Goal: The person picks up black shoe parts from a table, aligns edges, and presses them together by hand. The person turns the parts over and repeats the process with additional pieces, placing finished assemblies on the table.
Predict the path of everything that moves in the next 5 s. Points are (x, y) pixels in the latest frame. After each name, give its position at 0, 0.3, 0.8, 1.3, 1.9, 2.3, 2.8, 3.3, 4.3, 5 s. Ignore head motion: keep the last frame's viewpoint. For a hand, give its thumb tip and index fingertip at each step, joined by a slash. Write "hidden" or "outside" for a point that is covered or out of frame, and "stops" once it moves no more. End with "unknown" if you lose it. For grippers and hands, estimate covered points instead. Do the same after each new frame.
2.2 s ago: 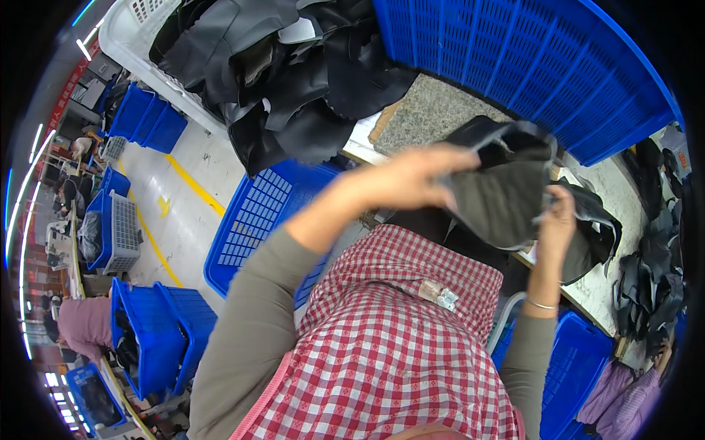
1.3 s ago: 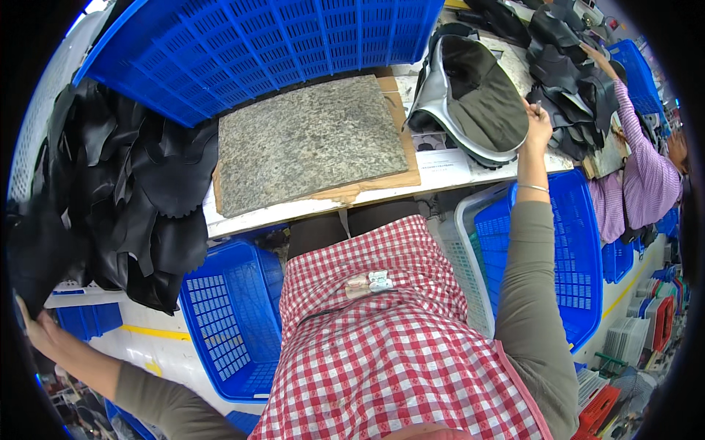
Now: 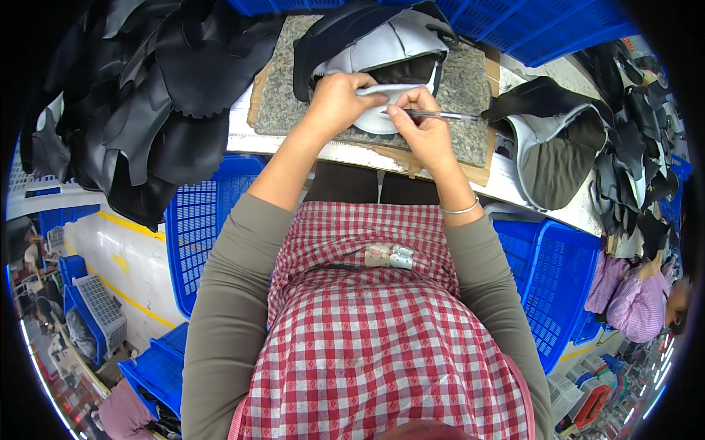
black shoe upper with olive lining: (372, 60) (373, 68) (377, 68) (484, 91) (491, 97) stops
black shoe upper with olive lining: hidden hidden hidden (215, 59) (213, 61) (202, 49) (209, 50) (336, 73) (345, 73) (302, 82)
silver marking pen: (432, 113) (439, 122) (441, 120) (510, 143) (390, 177) (442, 163) (441, 134) (439, 113) (434, 124) (460, 154)
left hand: (380, 101)/(370, 88) (389, 100)/(375, 86) (391, 103)/(378, 90) (426, 158)/(444, 138) (213, 74)/(207, 76) (182, 48)/(181, 34) (258, 140)/(259, 127) (339, 149)/(346, 119) (371, 101)/(376, 79) (256, 163)/(235, 165)
right hand: (389, 109)/(400, 112) (396, 114)/(410, 124) (407, 113)/(417, 121) (481, 100)/(470, 95) (353, 156)/(353, 155) (404, 131)/(404, 122) (278, 49)/(294, 32) (409, 90)/(406, 83) (390, 113)/(404, 124) (427, 114)/(405, 115)

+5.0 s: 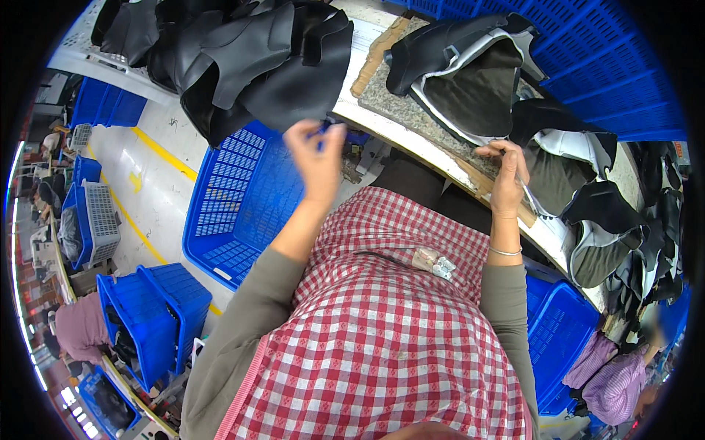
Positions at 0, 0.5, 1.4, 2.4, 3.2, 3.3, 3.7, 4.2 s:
black shoe upper with olive lining: (300, 77) (273, 41) (394, 66) (377, 56) stops
black shoe upper with olive lining: (218, 110) (218, 110) (218, 110) (218, 110) (396, 39) (412, 59) (405, 74) (409, 77)
silver marking pen: (525, 192) (522, 186) (475, 131) (488, 134) (521, 161) (526, 169) (473, 152) (472, 152)
left hand: (345, 131)/(322, 125) (279, 9)/(270, 12) (422, 135)/(446, 94) (256, 142)/(251, 147) (456, 77)/(440, 63) (455, 106)/(446, 95) (426, 104)/(419, 103) (427, 106)/(421, 108)
right hand: (512, 149)/(491, 143) (505, 150)/(488, 148) (440, 111)/(452, 122) (457, 114)/(464, 127) (514, 136)/(509, 145) (520, 144)/(515, 150) (439, 133)/(451, 140) (438, 131)/(452, 140)

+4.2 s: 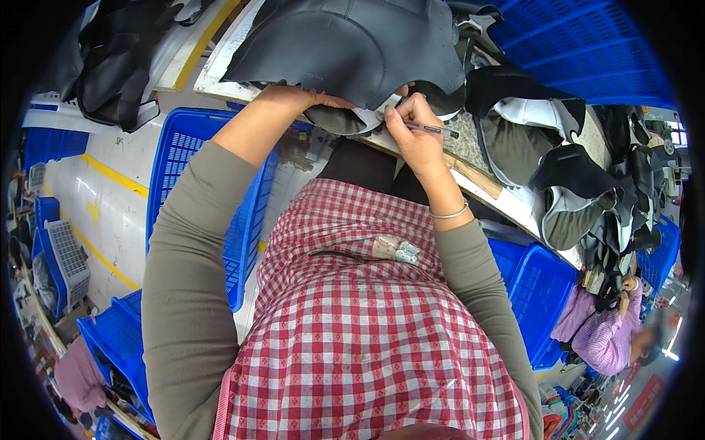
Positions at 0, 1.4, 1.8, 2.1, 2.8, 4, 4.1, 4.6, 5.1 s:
black shoe upper with olive lining: (347, 55) (612, 100) (565, 154) (574, 163) stops
black shoe upper with olive lining: hidden hidden outside outside outside (454, 70) stops
silver marking pen: (423, 128) hidden (589, 195) (590, 233) (397, 147) (488, 153) (497, 165) (474, 148) (475, 147)
left hand: (369, 84)/(362, 87) (497, 129)/(524, 112) (514, 127)/(534, 126) (179, 31)/(152, 24) (108, 6)/(122, 8) (414, 142)/(441, 111) (412, 146)/(437, 114) (432, 105)/(434, 95) (431, 108)/(436, 98)
right hand: (383, 110)/(399, 117) (650, 192)/(650, 191) (597, 179)/(598, 186) (606, 210)/(609, 220) (362, 126)/(387, 98) (474, 126)/(468, 119) (488, 139)/(474, 130) (445, 125)/(456, 136) (442, 125)/(454, 138)

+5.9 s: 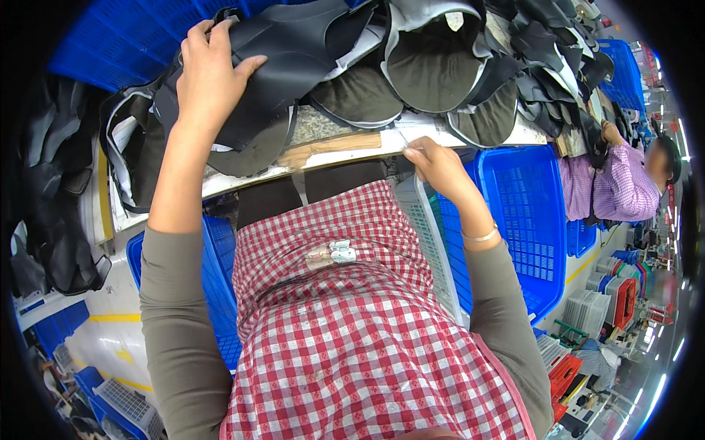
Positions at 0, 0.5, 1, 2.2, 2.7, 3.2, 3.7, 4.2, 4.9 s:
black shoe upper with olive lining: (264, 82) (277, 143) (254, 173) (280, 162) (295, 134) (326, 99) (288, 152) (288, 153) (275, 114)
left hand: (252, 53)/(230, 20) (211, 161)/(196, 136) (232, 224)/(237, 202) (243, 209)/(233, 180) (216, 167)/(208, 128) (231, 177)/(244, 153) (260, 209)/(257, 186) (255, 220)/(250, 206) (184, 179)/(207, 149)
right hand: (408, 150)/(413, 152) (396, 150)/(398, 126) (318, 235)/(303, 217) (325, 142)/(332, 134) (400, 68)/(391, 67) (296, 164)/(268, 114) (319, 179)/(311, 170) (318, 191)/(308, 181) (319, 159)/(302, 146)

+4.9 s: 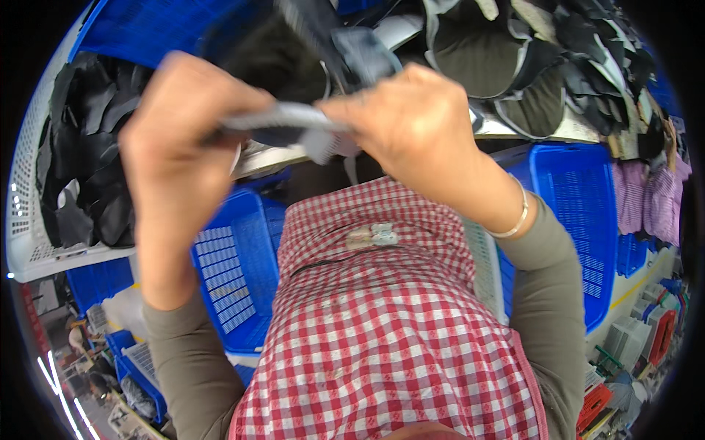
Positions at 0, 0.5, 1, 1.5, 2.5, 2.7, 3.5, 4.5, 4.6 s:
black shoe upper with olive lining: (308, 82) (312, 66) (332, 57) (308, 84) (330, 135) (365, 167) (350, 184) (355, 191) (355, 191)
left hand: (228, 133)/(247, 105) (304, 129)/(318, 94) (331, 100)/(365, 75) (331, 131)/(325, 119) (243, 181)/(250, 182) (229, 184)/(270, 206) (340, 226)/(349, 207) (356, 219)/(363, 211) (355, 218)/(362, 210)
right hand: (353, 126)/(335, 112) (351, 71)/(339, 74) (346, 68)/(334, 79) (366, 87)/(360, 91) (371, 144)/(366, 126) (391, 219)/(397, 217) (386, 229)/(385, 226) (372, 220)/(388, 214) (372, 221)/(388, 215)

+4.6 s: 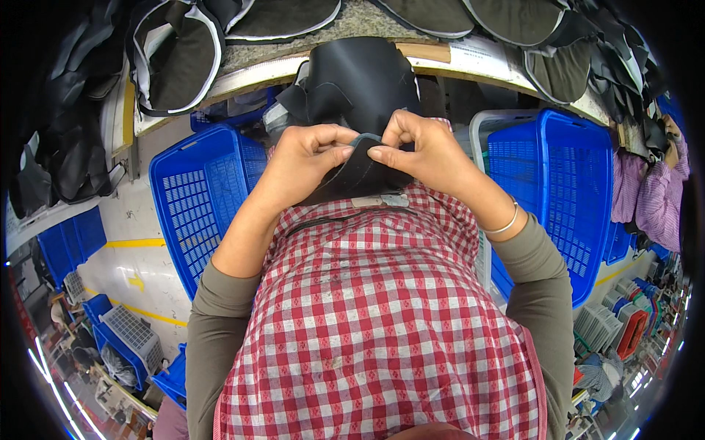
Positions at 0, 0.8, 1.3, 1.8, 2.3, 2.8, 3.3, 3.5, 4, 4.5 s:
black shoe upper with olive lining: (355, 119) (341, 168) (393, 171) (390, 156) (385, 151) (377, 153) (378, 156) (379, 155) (375, 159) (274, 196)
left hand: (352, 151)/(361, 143) (334, 153)/(330, 143) (370, 117)/(375, 116) (348, 117)/(369, 115) (351, 116)/(349, 110) (352, 145)/(333, 100) (361, 141)/(354, 132) (369, 143)/(356, 133) (343, 113)/(336, 110) (219, 70)/(231, 103)
right hand: (373, 156)/(393, 150) (355, 164)/(379, 151) (417, 181)/(413, 158) (399, 166)/(397, 150) (397, 162)/(392, 147) (369, 158)/(389, 128) (377, 166)/(391, 138) (380, 162)/(389, 135) (384, 146)/(420, 140) (334, 161)/(327, 142)

